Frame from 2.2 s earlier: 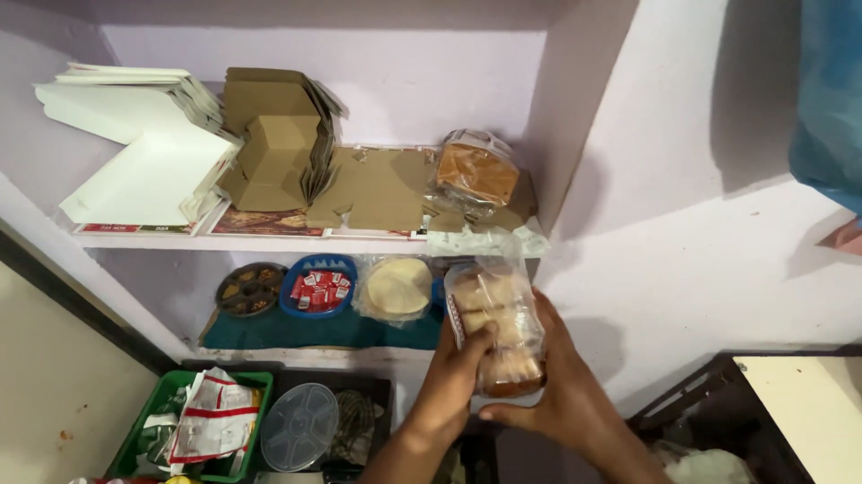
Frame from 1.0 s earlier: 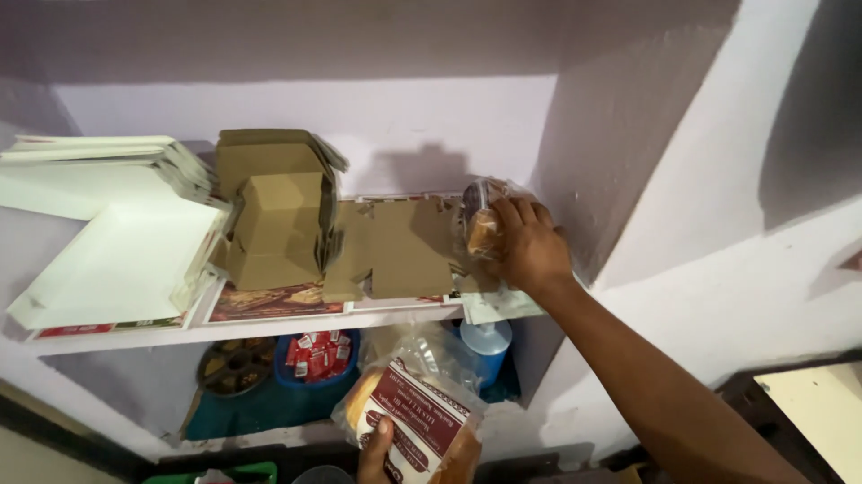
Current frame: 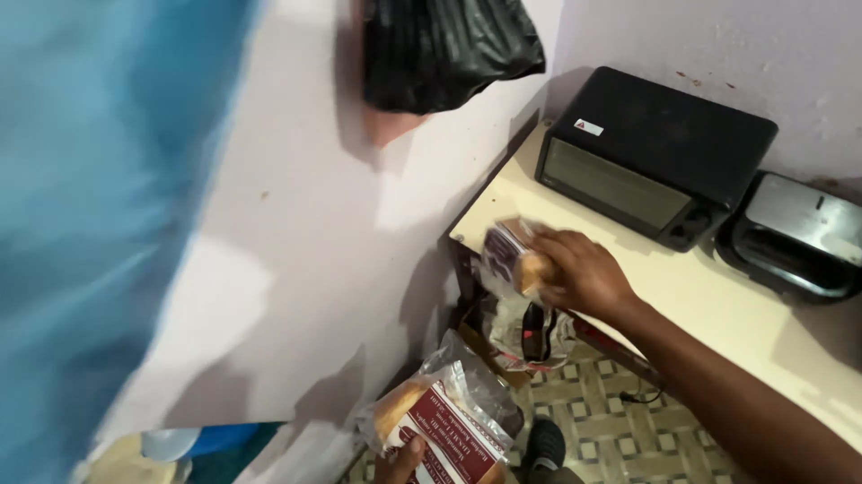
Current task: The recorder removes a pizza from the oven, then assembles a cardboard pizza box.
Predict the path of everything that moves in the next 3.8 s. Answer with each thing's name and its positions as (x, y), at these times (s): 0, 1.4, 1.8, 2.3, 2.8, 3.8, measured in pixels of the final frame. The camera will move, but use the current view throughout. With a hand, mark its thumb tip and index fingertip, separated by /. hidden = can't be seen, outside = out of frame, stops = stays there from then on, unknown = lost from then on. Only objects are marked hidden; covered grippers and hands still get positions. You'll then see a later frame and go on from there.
bag of buns with maroon label: (442, 428) (527, 253) (528, 245) (535, 251) stops
packet of sliced bread: (517, 258) (500, 213) stops
left hand: (416, 437)/(415, 404) (527, 256)/(503, 266) (534, 288)/(506, 275) (344, 417)/(321, 382) outside outside
right hand: (540, 293)/(530, 238) (553, 301)/(543, 263) (551, 295)/(542, 261) (371, 433)/(352, 415) outside outside

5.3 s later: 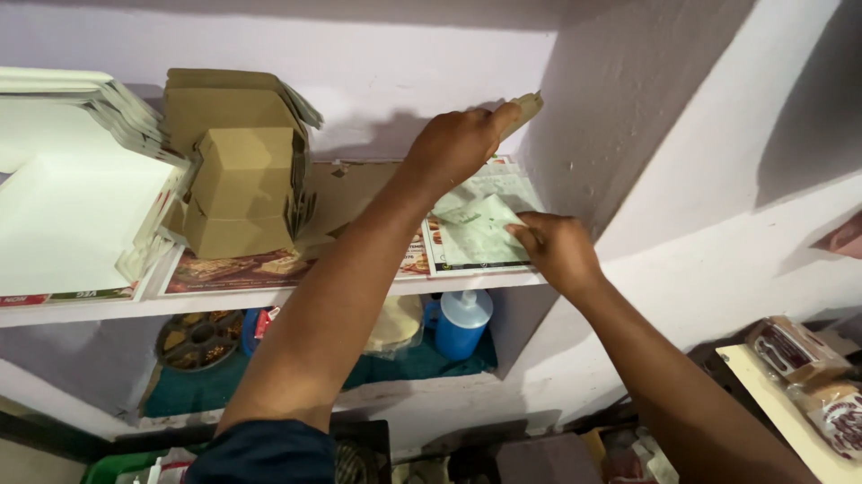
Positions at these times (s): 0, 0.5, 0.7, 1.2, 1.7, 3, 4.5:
flat brown cardboard pizza box blank: (397, 188) (395, 187) (392, 186) (390, 186) (393, 189) (419, 197) (404, 189)
white patterned paper sheet: (481, 229) (483, 209) (483, 207) (485, 209) (500, 221) (511, 236) (491, 229)
left hand: (492, 133)/(514, 109) (491, 130)/(509, 107) (490, 129)/(509, 106) (492, 128)/(511, 106) (498, 127)/(517, 105) (516, 187)/(539, 171) (499, 184)/(543, 167)
right hand: (507, 233)/(515, 224) (485, 255)/(483, 227) (472, 268)/(478, 236) (501, 255)/(490, 225) (547, 256)/(531, 242) (531, 269)/(529, 256) (515, 252)/(520, 247)

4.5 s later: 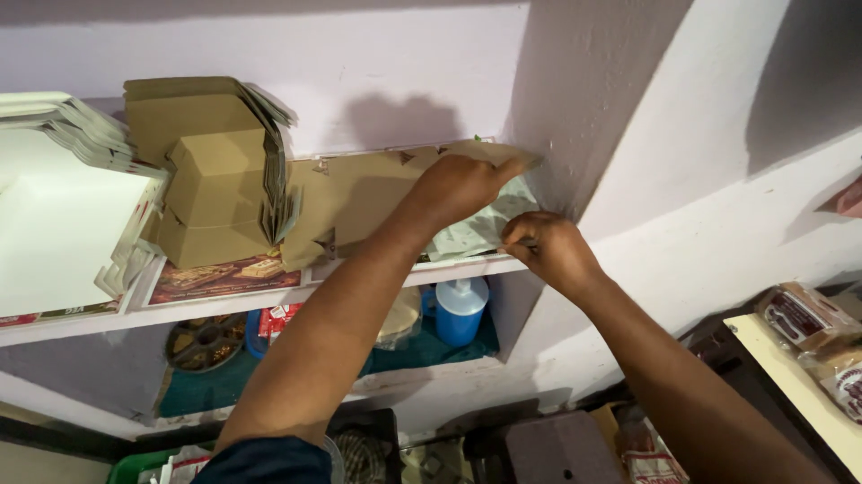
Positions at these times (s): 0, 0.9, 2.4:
white patterned paper sheet: (482, 226) (473, 224) (501, 230)
left hand: (484, 181)/(528, 159) (488, 174)/(524, 146) (491, 205)/(487, 199)
right hand: (505, 248)/(510, 242) (476, 268)/(471, 252) (507, 284)/(515, 263)

